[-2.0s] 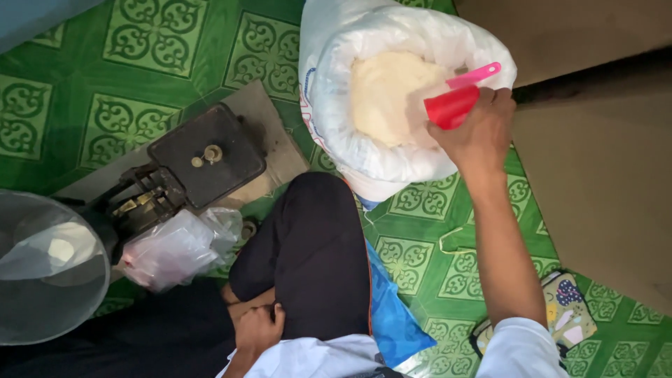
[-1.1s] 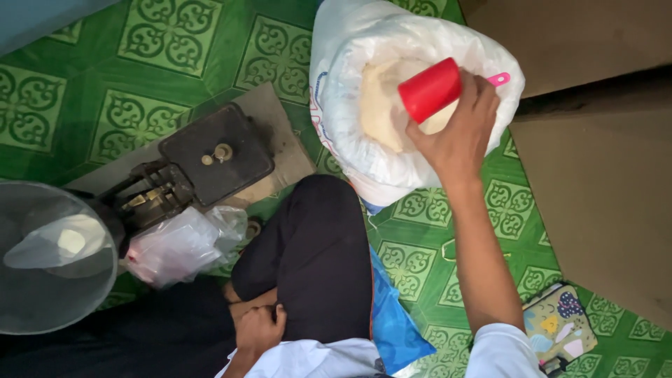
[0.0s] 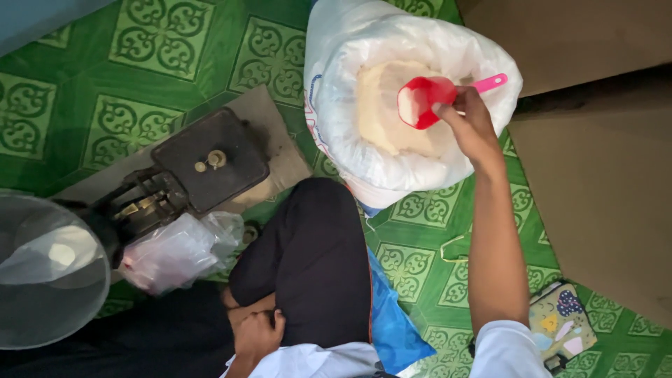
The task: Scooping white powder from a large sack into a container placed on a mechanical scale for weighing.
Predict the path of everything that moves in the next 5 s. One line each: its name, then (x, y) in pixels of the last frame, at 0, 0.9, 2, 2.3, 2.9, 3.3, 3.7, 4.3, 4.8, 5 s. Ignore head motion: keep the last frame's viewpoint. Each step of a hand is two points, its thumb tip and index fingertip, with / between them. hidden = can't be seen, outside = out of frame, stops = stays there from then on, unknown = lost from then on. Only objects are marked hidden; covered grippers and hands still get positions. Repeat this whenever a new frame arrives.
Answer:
red plastic cup: (426, 101) (419, 111) (24, 241) outside outside outside outside stops
left hand: (279, 312)/(270, 325) (280, 308)/(272, 320) (274, 311)/(273, 322) (273, 312)/(272, 324) (267, 316)/(268, 329) stops
right hand: (438, 104)/(446, 96) (438, 117)/(439, 104) (50, 270)/(31, 205) (37, 278)/outside (1, 298)/outside (1, 298)/outside outside outside outside outside

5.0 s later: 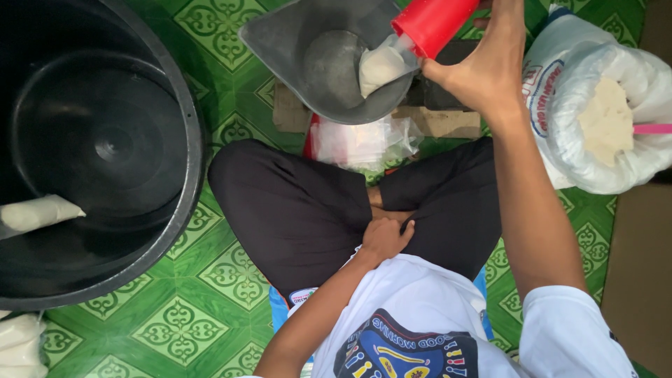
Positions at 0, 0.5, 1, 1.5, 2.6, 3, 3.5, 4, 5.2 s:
red plastic cup: (435, 20) (434, 21) (441, 20) (443, 21) (431, 25) (437, 25) (442, 24) (437, 26) (601, 94)
right hand: (422, 52)/outside (421, 48)/outside (426, 46)/outside (429, 48)/outside (423, 51)/outside (428, 50)/outside (431, 50)/outside (424, 50)/outside (615, 103)/(611, 101)

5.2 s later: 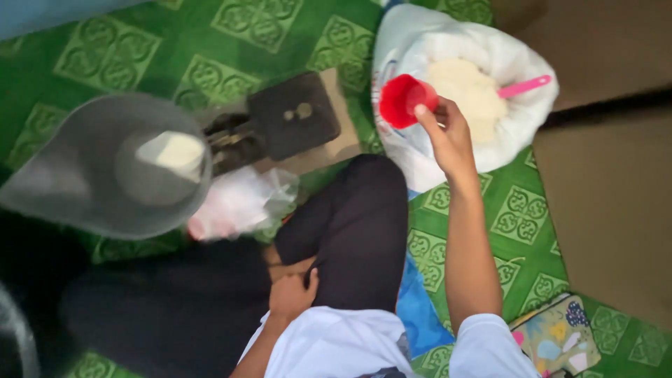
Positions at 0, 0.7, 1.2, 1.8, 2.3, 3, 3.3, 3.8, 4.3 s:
red plastic cup: (408, 101) (506, 76) (489, 74) (466, 47) (498, 57) (484, 86) (491, 91) (492, 90) (472, 82)
right hand: (419, 108)/(425, 101) (483, 94)/(535, 67) (469, 96)/(517, 60) (450, 71)/(485, 28) (485, 90)/(525, 35) (472, 90)/(489, 90) (496, 93)/(511, 89) (509, 96)/(503, 94) (491, 85)/(489, 77)

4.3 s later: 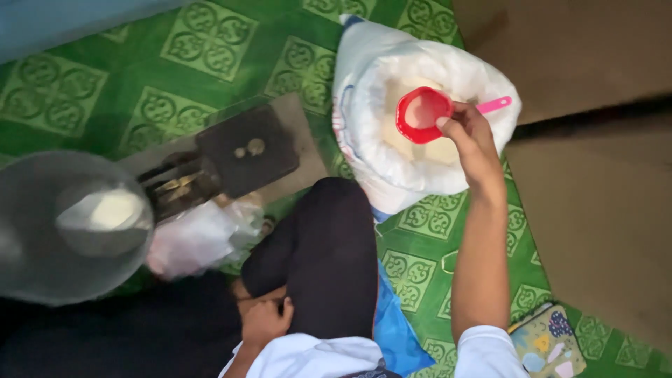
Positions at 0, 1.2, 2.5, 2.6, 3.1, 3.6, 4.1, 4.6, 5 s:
red plastic cup: (424, 114) (78, 194) (88, 192) (87, 193) (44, 220) (43, 221) (44, 221) (96, 186) (48, 217)
left hand: (289, 300)/(275, 314) (284, 303)/(281, 317) (278, 308)/(277, 323) stops
right hand: (442, 119)/(442, 108) (99, 224)/(75, 157) (105, 207)/(81, 160) (105, 207)/(78, 159) (75, 234)/(10, 194) (72, 233)/(7, 197) (68, 233)/(13, 195) (116, 201)/(91, 156) (72, 227)/(12, 189)

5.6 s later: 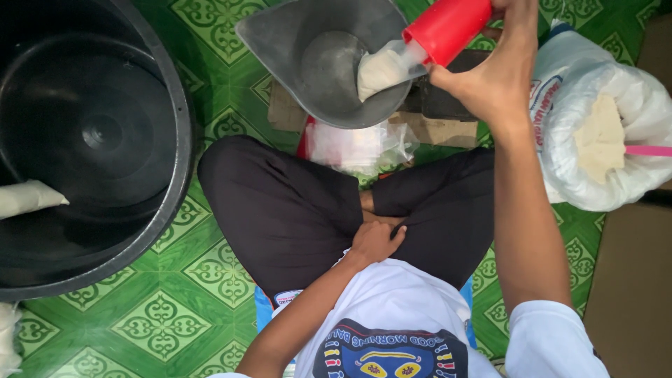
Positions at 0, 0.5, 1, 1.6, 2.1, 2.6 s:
red plastic cup: (447, 28) (459, 31) (461, 29) (450, 28) (448, 27) (443, 27)
right hand: (431, 57)/(486, 1) (455, 53)/(495, 6) (456, 55)/(502, 6) (432, 57)/(490, 8) (427, 58)/(486, 5) (420, 57)/(480, 7)

